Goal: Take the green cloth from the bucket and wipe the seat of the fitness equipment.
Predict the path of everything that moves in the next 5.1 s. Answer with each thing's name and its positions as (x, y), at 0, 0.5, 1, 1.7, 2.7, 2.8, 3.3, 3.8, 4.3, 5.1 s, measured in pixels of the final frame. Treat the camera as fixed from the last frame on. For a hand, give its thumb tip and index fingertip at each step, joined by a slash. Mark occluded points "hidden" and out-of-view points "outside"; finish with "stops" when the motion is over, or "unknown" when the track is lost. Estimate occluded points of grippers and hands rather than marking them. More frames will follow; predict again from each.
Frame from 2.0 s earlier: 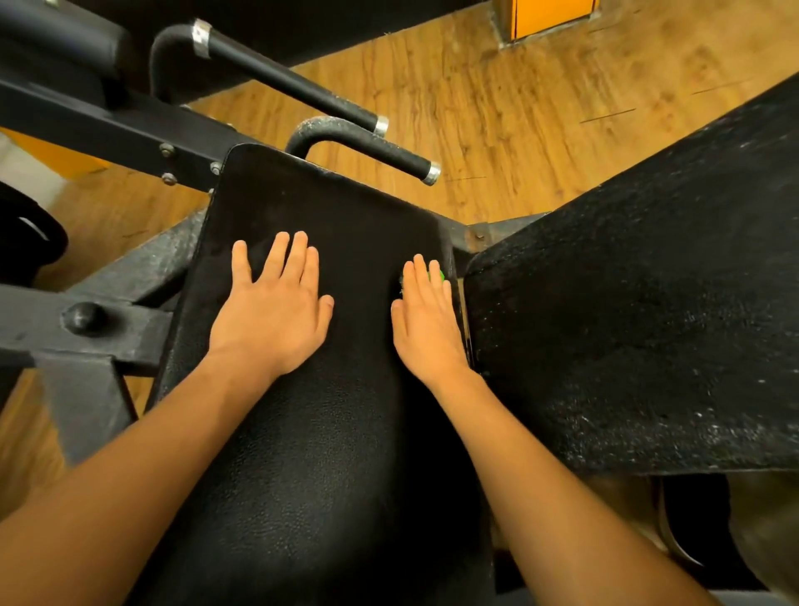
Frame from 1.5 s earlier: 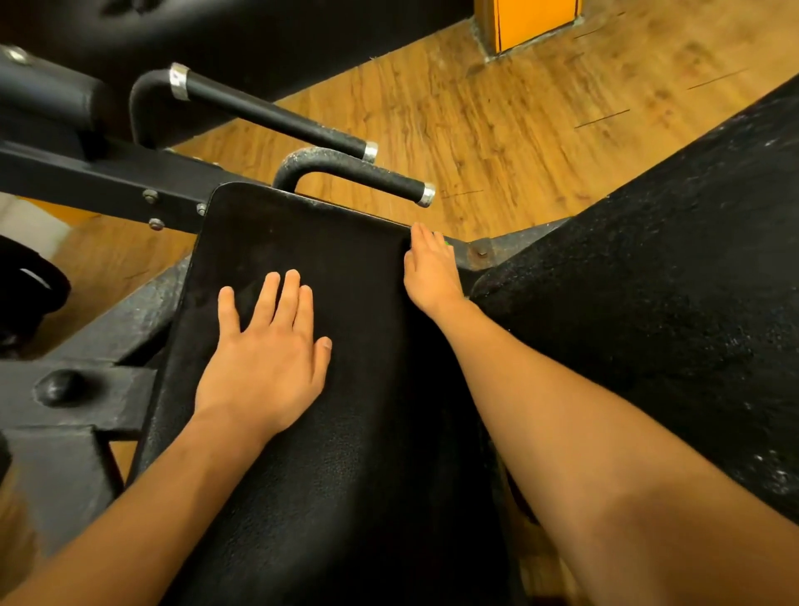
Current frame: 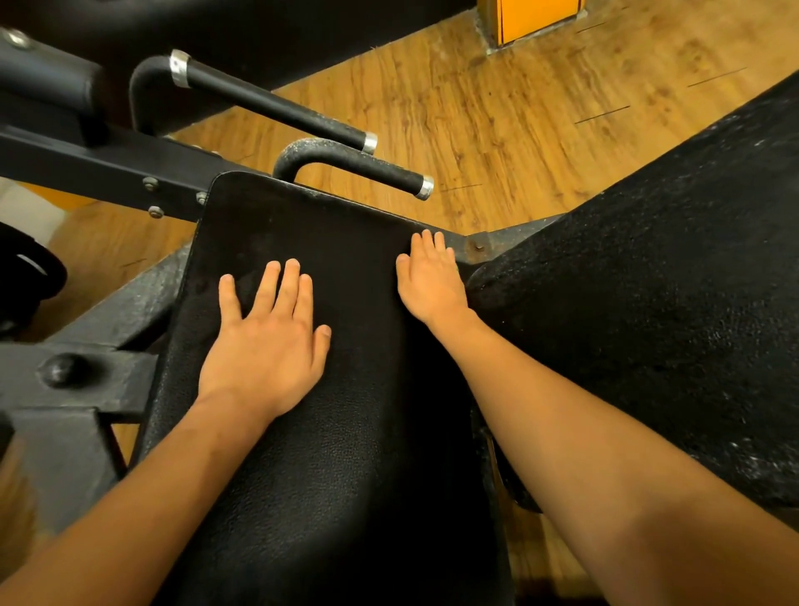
green cloth: (453, 286) (457, 303) (460, 322) (465, 350) hidden hidden (486, 440) (495, 475) (505, 512) (491, 544)
left hand: (320, 316)/(300, 271) (323, 321)/(299, 272) (324, 321)/(300, 271) (321, 321)/(298, 272) (321, 321)/(298, 273) (321, 321)/(298, 273) (322, 324)/(298, 275) (327, 372)/(309, 316) (330, 407)/(315, 344) (331, 445)/(315, 375)
right hand: (406, 255)/(417, 244) (401, 302)/(422, 267) (403, 295)/(423, 263) (404, 347)/(426, 307) (402, 381)/(437, 333) (398, 366)/(435, 320) (399, 460)/(443, 391) (397, 426)/(437, 365) (414, 531)/(448, 444) (453, 590)/(425, 519)

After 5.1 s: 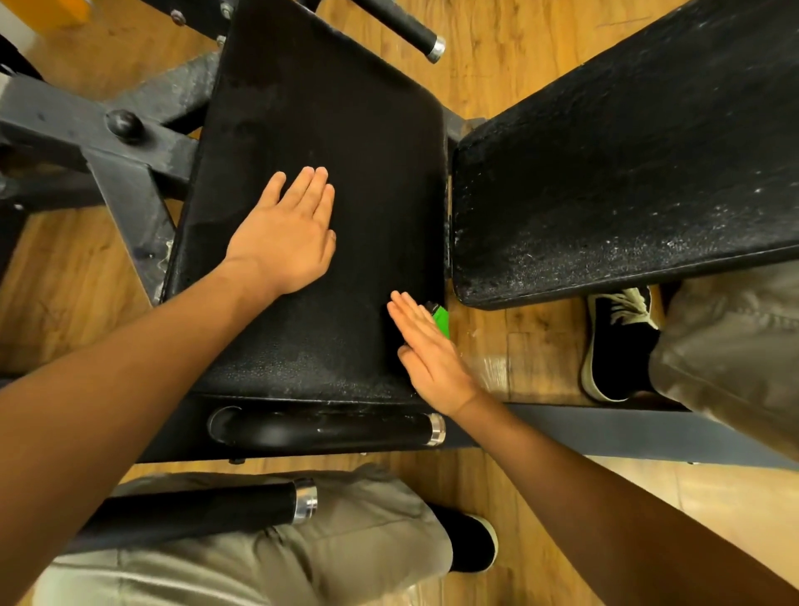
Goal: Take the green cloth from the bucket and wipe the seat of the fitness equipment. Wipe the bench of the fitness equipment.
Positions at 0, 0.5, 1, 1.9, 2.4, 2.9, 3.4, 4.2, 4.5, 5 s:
green cloth: (437, 321) (423, 346) (403, 352) (324, 354) (284, 358) (226, 347) (309, 345) (403, 261) (441, 215) (504, 197)
left hand: (333, 227)/(325, 177) (334, 225)/(327, 177) (331, 231)/(326, 183) (309, 239)/(330, 203) (309, 238)/(330, 203) (308, 236)/(331, 201) (309, 233)/(332, 200) (344, 187)/(340, 139) (379, 196)/(370, 148) (443, 206)/(433, 166)
right hand: (405, 344)/(394, 302) (411, 335)/(404, 297) (388, 358)/(378, 313) (320, 377)/(285, 338) (283, 380)/(242, 348) (223, 384)/(174, 356) (306, 384)/(267, 352) (390, 244)/(389, 211) (427, 195)/(427, 161) (479, 176)/(489, 154)

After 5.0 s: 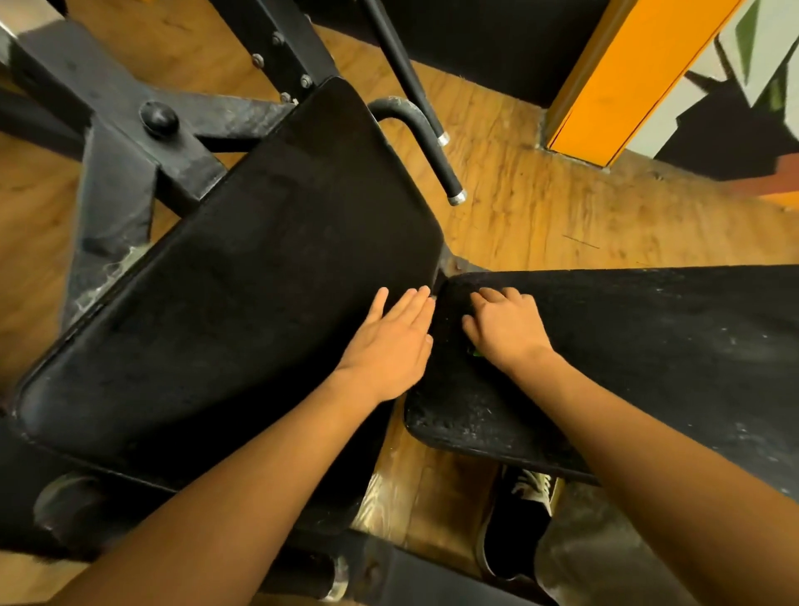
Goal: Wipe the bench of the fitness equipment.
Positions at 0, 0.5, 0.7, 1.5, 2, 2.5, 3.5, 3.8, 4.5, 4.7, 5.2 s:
green cloth: (478, 342) (496, 328) (504, 326) (475, 287) (469, 277) (444, 330) (466, 275) (469, 285) (459, 363) (464, 339) (472, 273)
left hand: (428, 331)/(431, 290) (475, 328)/(466, 296) (500, 323)/(481, 292) (483, 284)/(473, 259) (464, 283)/(463, 258) (442, 342)/(437, 312) (464, 279)/(458, 259) (469, 294)/(460, 268) (458, 370)/(449, 335) (463, 344)/(454, 312) (473, 276)/(465, 255)
right hand: (464, 315)/(476, 300) (516, 343)/(513, 297) (535, 349)/(533, 303) (532, 346)/(527, 301) (522, 345)/(527, 299) stops

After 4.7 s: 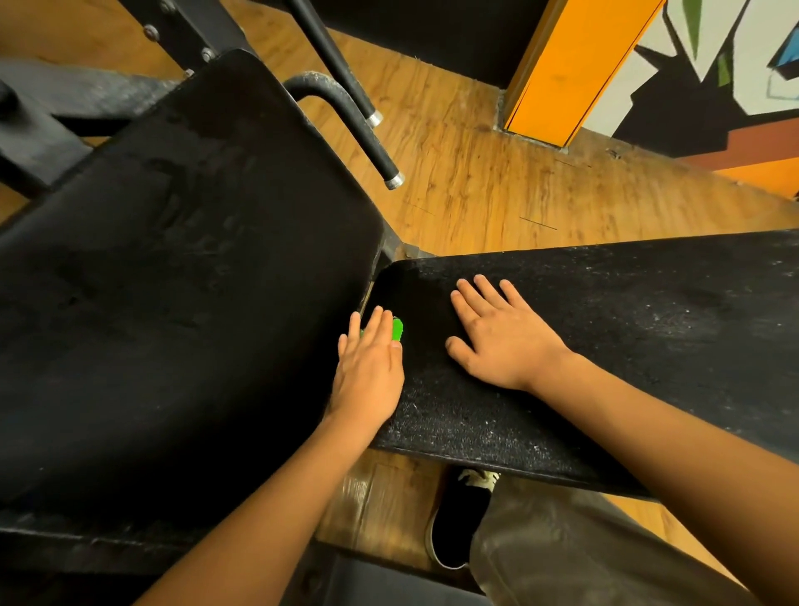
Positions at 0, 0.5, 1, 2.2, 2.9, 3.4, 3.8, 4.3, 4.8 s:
green cloth: (395, 330) (408, 260) (408, 274) (406, 339) (432, 266) (417, 317) (409, 363) (417, 328) (437, 265)
left hand: (392, 336)/(385, 302) (407, 262)/(401, 241) (411, 263)/(415, 240) (405, 339)/(409, 303) (431, 268)/(429, 241) (415, 327)/(415, 292) (406, 377)/(407, 336) (416, 330)/(414, 297) (438, 265)/(436, 241)

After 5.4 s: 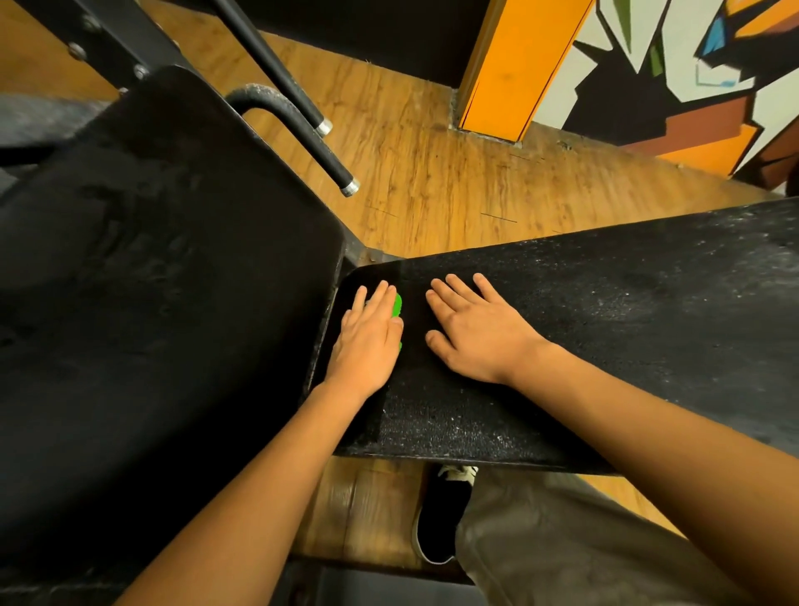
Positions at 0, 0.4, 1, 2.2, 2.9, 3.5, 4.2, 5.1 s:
green cloth: (395, 309) (395, 307) (402, 264) (384, 365) (396, 296) (403, 282) (390, 363) (400, 315)
left hand: (392, 315)/(389, 281) (393, 314)/(388, 282) (400, 265)/(397, 244) (382, 376)/(379, 337) (394, 294)/(391, 270) (400, 287)/(398, 263) (398, 372)/(392, 327) (397, 318)/(400, 287)
right hand: (428, 328)/(431, 282) (526, 338)/(532, 281) (521, 334)/(527, 278) (516, 333)/(521, 278) (515, 330)/(522, 275) (512, 330)/(520, 274) stops

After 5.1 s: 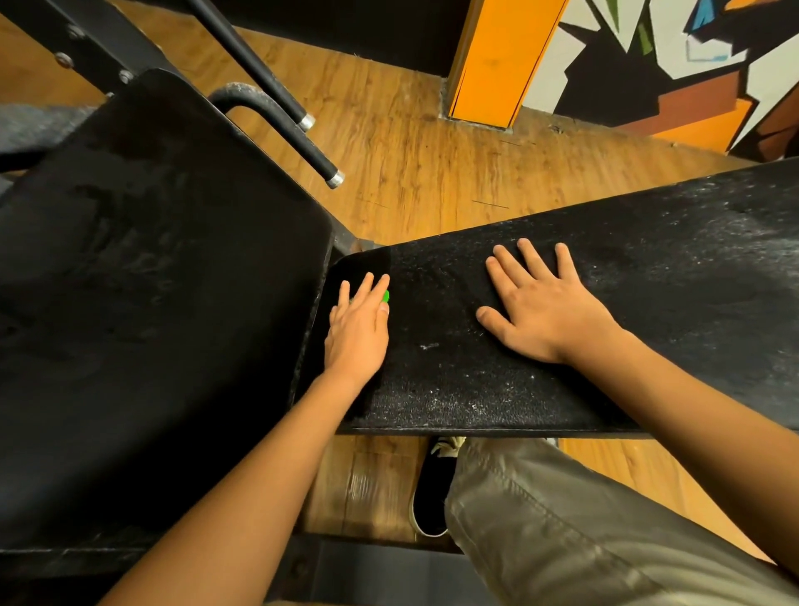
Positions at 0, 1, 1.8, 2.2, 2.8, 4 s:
green cloth: (383, 299) (387, 315) (390, 299) (394, 250) (394, 305) (399, 263)
left hand: (380, 302)/(383, 273) (386, 325)/(378, 293) (388, 301)/(380, 275) (392, 250)/(387, 231) (393, 313)/(387, 285) (395, 263)/(391, 242)

